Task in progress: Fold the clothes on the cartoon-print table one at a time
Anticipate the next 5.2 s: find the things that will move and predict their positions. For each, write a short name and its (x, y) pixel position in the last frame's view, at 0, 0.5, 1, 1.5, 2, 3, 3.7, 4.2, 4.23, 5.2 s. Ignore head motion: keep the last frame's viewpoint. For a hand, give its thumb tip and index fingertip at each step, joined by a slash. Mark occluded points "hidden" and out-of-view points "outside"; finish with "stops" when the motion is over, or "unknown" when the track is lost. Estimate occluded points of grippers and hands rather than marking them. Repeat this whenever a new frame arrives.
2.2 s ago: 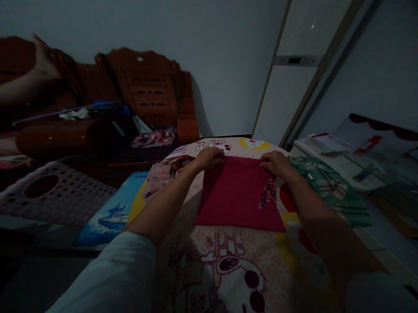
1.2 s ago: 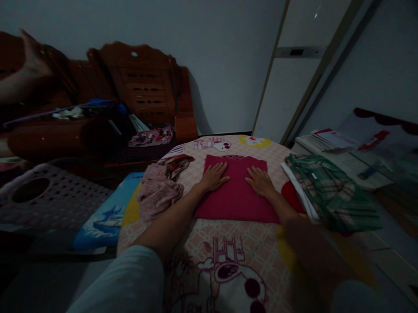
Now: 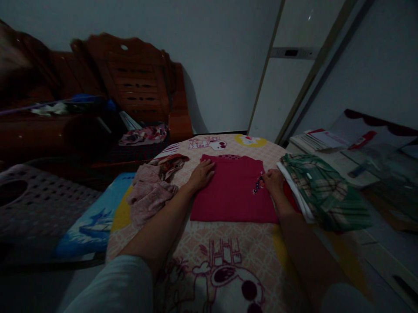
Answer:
magenta T-shirt: (233, 189) (233, 189) (233, 189) (234, 189) (233, 189) (235, 202) (235, 200) (232, 201) stops
left hand: (213, 172)/(214, 164) (216, 174)/(216, 164) (216, 174)/(215, 164) (213, 162)/(213, 158) (209, 160)/(211, 157) (212, 206)/(218, 209) (236, 203)/(243, 190) (197, 174)/(196, 176) (196, 175)/(194, 179) (207, 196)/(200, 196)
right hand: (264, 175)/(264, 177) (252, 176)/(254, 169) (253, 176)/(255, 168) (255, 166)/(254, 163) (259, 164)/(255, 161) (275, 204)/(263, 204) (246, 193)/(239, 184) (246, 194)/(240, 185) (246, 194)/(240, 185) (228, 208)/(218, 202)

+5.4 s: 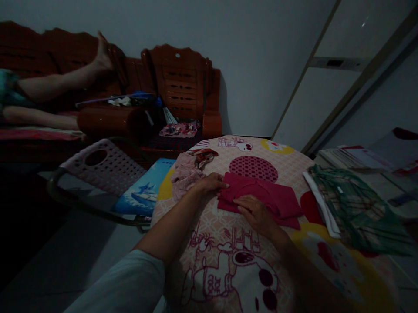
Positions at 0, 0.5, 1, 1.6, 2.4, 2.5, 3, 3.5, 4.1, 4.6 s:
left hand: (233, 188)/(226, 187) (232, 189)/(227, 188) (227, 190)/(226, 180) (267, 200)/(271, 205) (271, 210)/(271, 215) (273, 216)/(277, 215) (277, 224)/(280, 219) (276, 224)/(280, 220) (275, 221)/(273, 224) (240, 172)/(242, 168)
right hand: (239, 207)/(230, 201) (233, 214)/(225, 203) (235, 216)/(228, 211) (281, 194)/(282, 198) (279, 202)/(277, 205) (278, 201)/(277, 205) (300, 202)/(305, 211) (299, 212)/(305, 219) (273, 200)/(268, 199) (273, 199)/(269, 198)

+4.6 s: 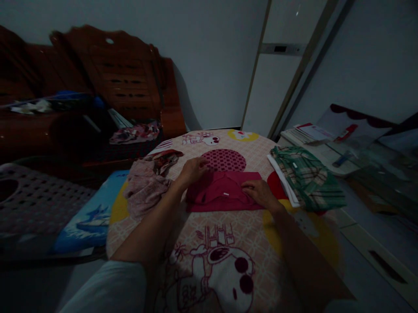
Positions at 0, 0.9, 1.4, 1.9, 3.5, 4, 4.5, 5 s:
magenta T-shirt: (225, 191) (226, 191) (227, 188) (283, 165) (312, 179) stops
pale pink floral garment: (150, 180) (150, 180) (150, 180) (150, 180) (140, 182) (153, 174) (154, 169) (177, 184)
left hand: (208, 169)/(209, 164) (201, 180)/(199, 181) (202, 177)/(198, 175) (259, 130)/(259, 126) (175, 164)/(178, 162) (161, 166)/(153, 165) (158, 152)/(156, 153) (229, 168)/(228, 165)
right hand: (244, 188)/(240, 188) (254, 181)/(255, 177) (259, 178)/(258, 167) (317, 181)/(324, 176) (231, 183)/(228, 183) (231, 183)/(229, 184) (230, 183)/(229, 184) (234, 178)/(233, 180)

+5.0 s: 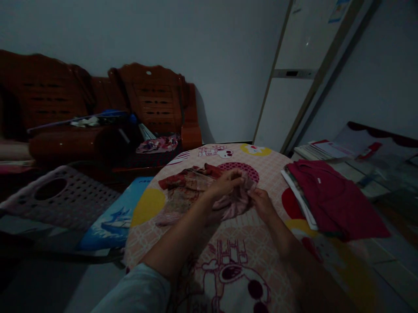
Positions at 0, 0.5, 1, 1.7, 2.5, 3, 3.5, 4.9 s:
pale pink floral garment: (199, 191) (224, 192) (218, 193) (215, 185) (221, 186) (229, 189) (224, 183) (228, 187)
left hand: (244, 180)/(243, 177) (204, 178)/(206, 170) (195, 163)/(195, 161) (236, 208)/(234, 200) (219, 173)/(219, 173) (222, 206)/(235, 190) (223, 169)/(224, 173) (223, 187)/(230, 185)

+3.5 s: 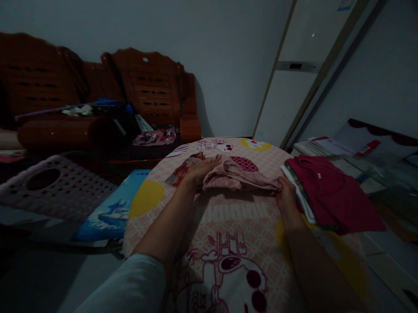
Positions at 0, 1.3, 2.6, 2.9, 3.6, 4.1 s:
pale pink floral garment: (225, 176) (229, 180) (227, 182) stops
left hand: (223, 162)/(223, 166) (222, 181)/(230, 179) (239, 170)/(233, 177) (240, 172)/(237, 177) (241, 170)/(239, 172) (240, 169)/(239, 171)
right hand: (277, 178)/(277, 179) (269, 177)/(268, 178) (255, 177)/(253, 180) (257, 176)/(253, 178) (250, 191)/(248, 192) (249, 191)/(246, 191)

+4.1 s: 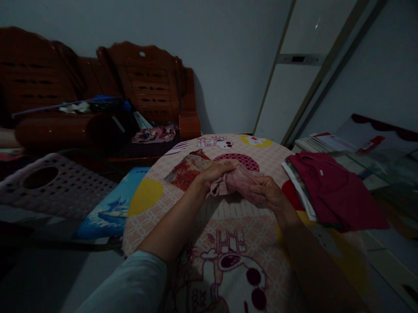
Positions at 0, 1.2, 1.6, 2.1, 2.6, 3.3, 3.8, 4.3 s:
pale pink floral garment: (226, 182) (230, 183) (232, 180) (234, 178) (239, 183) (237, 187) (236, 183) (235, 178)
left hand: (240, 166)/(239, 168) (241, 182)/(242, 177) (243, 165)/(237, 168) (247, 161)/(238, 165) (254, 175)/(251, 181) (252, 172)/(248, 180) (248, 166)/(246, 173) (245, 155)/(243, 163)
right hand: (250, 189)/(247, 189) (259, 179)/(256, 176) (262, 172)/(257, 167) (268, 168)/(263, 165) (273, 165)/(263, 163) (258, 193)/(254, 187) (265, 172)/(257, 165) (269, 167)/(264, 168)

